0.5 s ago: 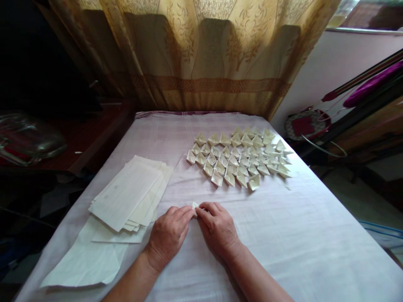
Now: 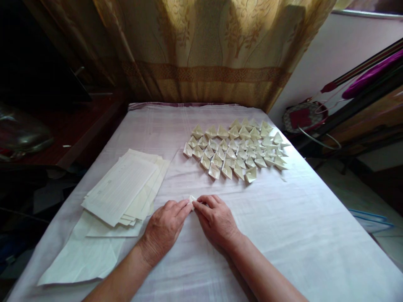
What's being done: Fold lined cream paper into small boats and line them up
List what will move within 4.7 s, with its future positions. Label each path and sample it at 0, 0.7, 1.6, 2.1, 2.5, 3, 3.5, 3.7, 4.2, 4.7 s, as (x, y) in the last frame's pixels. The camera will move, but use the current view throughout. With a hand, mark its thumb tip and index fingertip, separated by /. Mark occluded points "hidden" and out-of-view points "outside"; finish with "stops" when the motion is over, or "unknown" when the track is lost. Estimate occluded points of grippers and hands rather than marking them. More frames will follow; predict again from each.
left hand: (180, 215)/(192, 205) (177, 220)/(192, 209) (177, 220)/(192, 208) (174, 220)/(191, 209) (175, 219)/(189, 211) (174, 220)/(191, 212) (181, 219)/(190, 213) (182, 211)/(190, 205) (189, 205)/(190, 201) (189, 205)/(188, 199)
right hand: (197, 208)/(190, 203) (198, 204)/(191, 201) (196, 204)/(190, 197) (199, 205)/(193, 200) (201, 209)/(196, 205) (197, 217)/(193, 215) (197, 211)/(193, 213) (199, 210)/(193, 206) (194, 202)/(193, 203) (195, 202)/(194, 206)

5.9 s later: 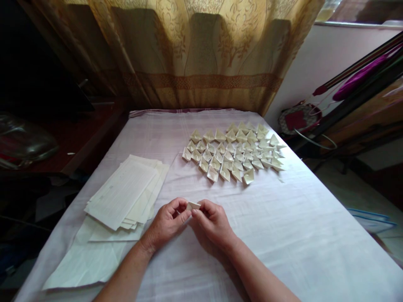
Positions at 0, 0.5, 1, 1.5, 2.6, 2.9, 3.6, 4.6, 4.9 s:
small cream paper boat: (193, 206) (192, 209) (192, 215) (194, 205) (196, 209) (193, 210) (190, 209) stops
left hand: (191, 211)/(190, 210) (190, 210)/(190, 213) (190, 209)/(191, 213) (182, 201)/(182, 204) (190, 207)/(190, 209) (189, 207)/(190, 208) (189, 207)/(189, 204) (182, 207)/(187, 208) (180, 213)/(186, 207)
right hand: (193, 211)/(196, 218) (194, 210)/(193, 214) (195, 209)/(195, 216) (208, 203)/(207, 209) (205, 203)/(204, 208) (198, 209)/(195, 209) (195, 208)/(196, 212) (196, 207)/(197, 209) (197, 206)/(197, 207)

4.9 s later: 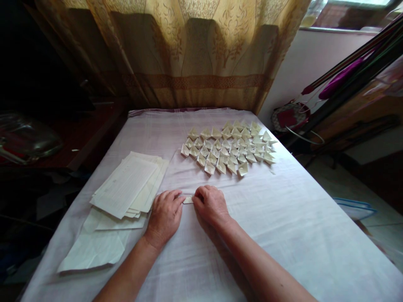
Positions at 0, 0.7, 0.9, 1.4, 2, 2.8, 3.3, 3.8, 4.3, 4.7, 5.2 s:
left hand: (181, 203)/(186, 198) (190, 214)/(192, 199) (193, 216)/(192, 199) (189, 216)/(192, 201) (180, 205)/(183, 205) (185, 205)/(180, 193) (191, 208)/(187, 201) (191, 210)/(187, 203) (191, 211)/(190, 199) (192, 211)/(190, 202) (193, 208)/(190, 206)
right hand: (196, 197)/(196, 198) (199, 195)/(199, 197) (195, 198)/(198, 197) (202, 197)/(200, 197) (201, 199)/(197, 194) (198, 195)/(195, 200) (194, 204)/(187, 197) (191, 209)/(187, 205) (191, 209)/(187, 205) (190, 209)/(186, 205) (190, 204)/(191, 206)

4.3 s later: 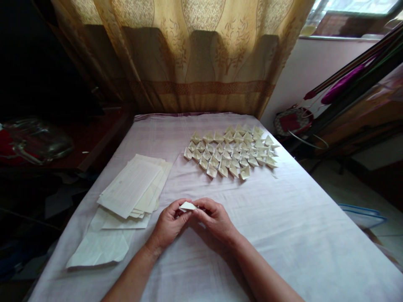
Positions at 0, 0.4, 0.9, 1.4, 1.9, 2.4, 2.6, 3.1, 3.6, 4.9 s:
small cream paper boat: (188, 206) (187, 206) (188, 204) (188, 204) (191, 207) (188, 206) (186, 205) (185, 199) (185, 198) (189, 208)
left hand: (193, 212)/(192, 201) (194, 212)/(192, 204) (195, 210)/(192, 208) (193, 212)/(193, 206) (187, 206)/(189, 211) (182, 199)/(184, 209) (182, 199)/(184, 207) (184, 203)/(182, 200) (187, 203)/(187, 200) (181, 205)/(189, 209)
right hand: (193, 210)/(189, 207) (192, 210)/(189, 207) (192, 205)/(194, 208) (193, 206)/(193, 208) (193, 200)/(193, 210) (190, 200)/(187, 210) (189, 198)/(187, 205) (188, 205)/(187, 203) (189, 202)/(186, 206) (195, 200)/(196, 210)

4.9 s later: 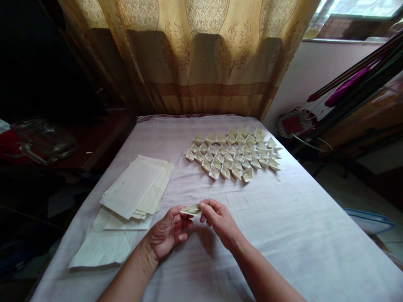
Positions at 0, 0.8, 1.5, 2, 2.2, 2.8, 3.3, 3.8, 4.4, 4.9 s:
small cream paper boat: (191, 210) (198, 211) (198, 214) (196, 214) (196, 216) (199, 204) (198, 209) (196, 208) (199, 205) (190, 205)
left hand: (183, 207)/(192, 211) (201, 211)/(197, 216) (197, 209)/(194, 217) (199, 205)/(194, 216) (199, 204)/(191, 216) (194, 204)/(191, 206) (190, 206)/(192, 209) (188, 205)/(188, 208) (192, 208)/(192, 212) (191, 207)/(190, 203)
right hand: (198, 203)/(198, 212) (198, 205)/(199, 212) (199, 213)/(199, 216) (202, 206)/(199, 199) (203, 206)/(198, 204) (209, 203)/(207, 207) (206, 208)/(202, 211) (199, 213)/(195, 205) (197, 208)/(199, 203) (199, 208)/(198, 212)

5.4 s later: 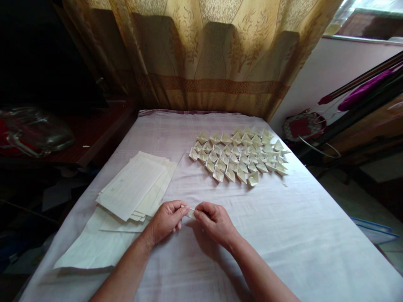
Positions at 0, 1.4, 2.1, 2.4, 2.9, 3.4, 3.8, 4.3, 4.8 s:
small cream paper boat: (190, 212) (195, 207) (191, 209) (190, 209) (192, 206) (189, 209) (187, 204) (190, 206) (192, 215)
left hand: (191, 207)/(188, 216) (189, 203)/(188, 207) (193, 214)/(190, 204) (195, 215)/(191, 200) (193, 208)/(192, 199) (188, 203)/(189, 196) (182, 197)/(185, 196) (191, 205)/(192, 203) (195, 213)/(198, 202)
right hand: (197, 213)/(197, 222) (201, 209)/(196, 205) (197, 214)/(197, 216) (196, 209)/(197, 219) (196, 206)/(197, 215) (196, 212)/(193, 212) (196, 213)/(195, 221) (196, 216)/(198, 225) (196, 214)/(191, 211)

